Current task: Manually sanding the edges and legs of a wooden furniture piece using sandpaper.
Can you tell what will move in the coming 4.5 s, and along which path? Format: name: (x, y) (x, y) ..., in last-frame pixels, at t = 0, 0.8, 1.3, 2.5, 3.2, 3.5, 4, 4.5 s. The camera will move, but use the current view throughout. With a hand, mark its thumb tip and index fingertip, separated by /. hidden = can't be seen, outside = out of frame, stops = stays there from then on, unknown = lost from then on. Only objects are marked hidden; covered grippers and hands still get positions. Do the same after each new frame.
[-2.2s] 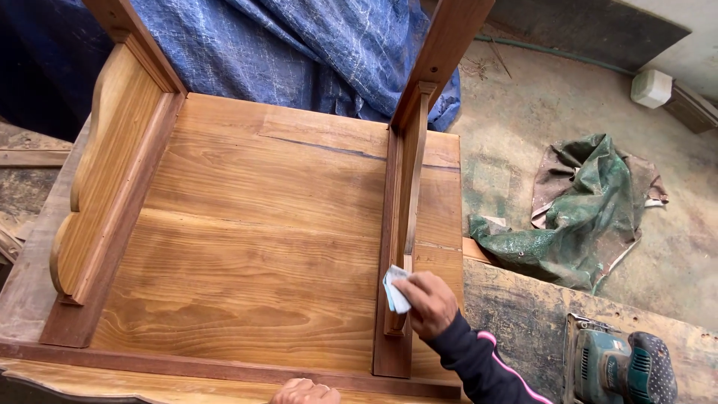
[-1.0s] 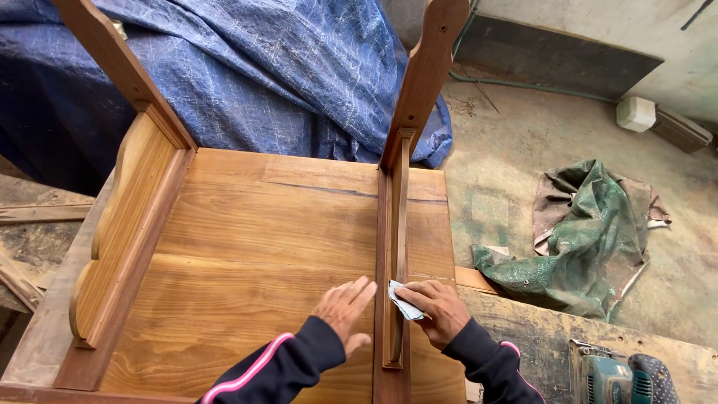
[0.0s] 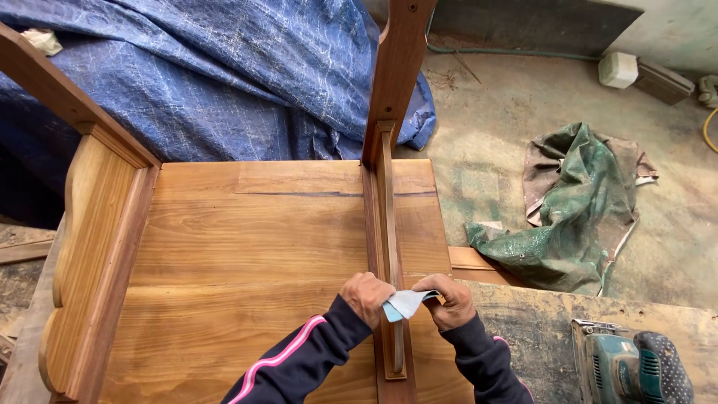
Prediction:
folded blue-gray sandpaper: (406, 303) (392, 242) (388, 266) (391, 320) (389, 392) (391, 363) (392, 369) (388, 353)
left hand: (385, 296)/(386, 293) (382, 242)/(372, 242) (381, 261)/(369, 263) (378, 319)/(375, 313) (371, 371)/(378, 352) (375, 359)/(381, 342) (377, 357)/(382, 340) (374, 339)/(374, 328)
right hand: (419, 296)/(415, 288) (407, 244)/(405, 238) (407, 264)/(408, 260) (423, 324)/(404, 302) (415, 380)/(401, 356) (419, 364)/(405, 337) (417, 365)/(403, 338) (413, 344)/(399, 320)

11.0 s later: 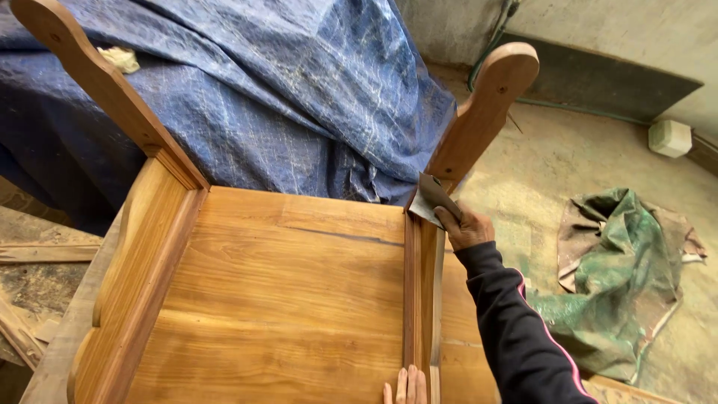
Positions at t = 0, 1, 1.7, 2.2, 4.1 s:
folded blue-gray sandpaper: (432, 200) (414, 309) (409, 390) (391, 399) (451, 357)
right hand: (438, 213)/(446, 210) (423, 329)/(436, 330) outside outside outside/(446, 374)

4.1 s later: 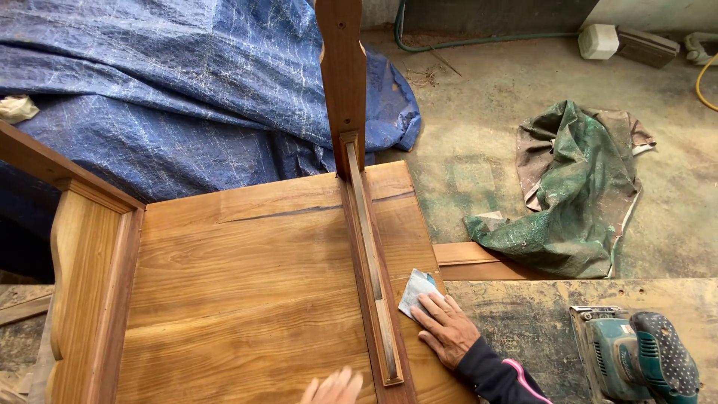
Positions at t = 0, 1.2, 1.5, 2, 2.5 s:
folded blue-gray sandpaper: (418, 292) (414, 236) (416, 230) (417, 226) (392, 200)
left hand: (381, 391)/(357, 341) (387, 301)/(357, 266) (387, 301)/(357, 266) (387, 302)/(357, 267) (387, 315)/(361, 280)
right hand: (422, 336)/(416, 307) (403, 267)/(404, 237) (407, 254)/(403, 240) (398, 244)/(402, 237) (389, 221)/(377, 204)

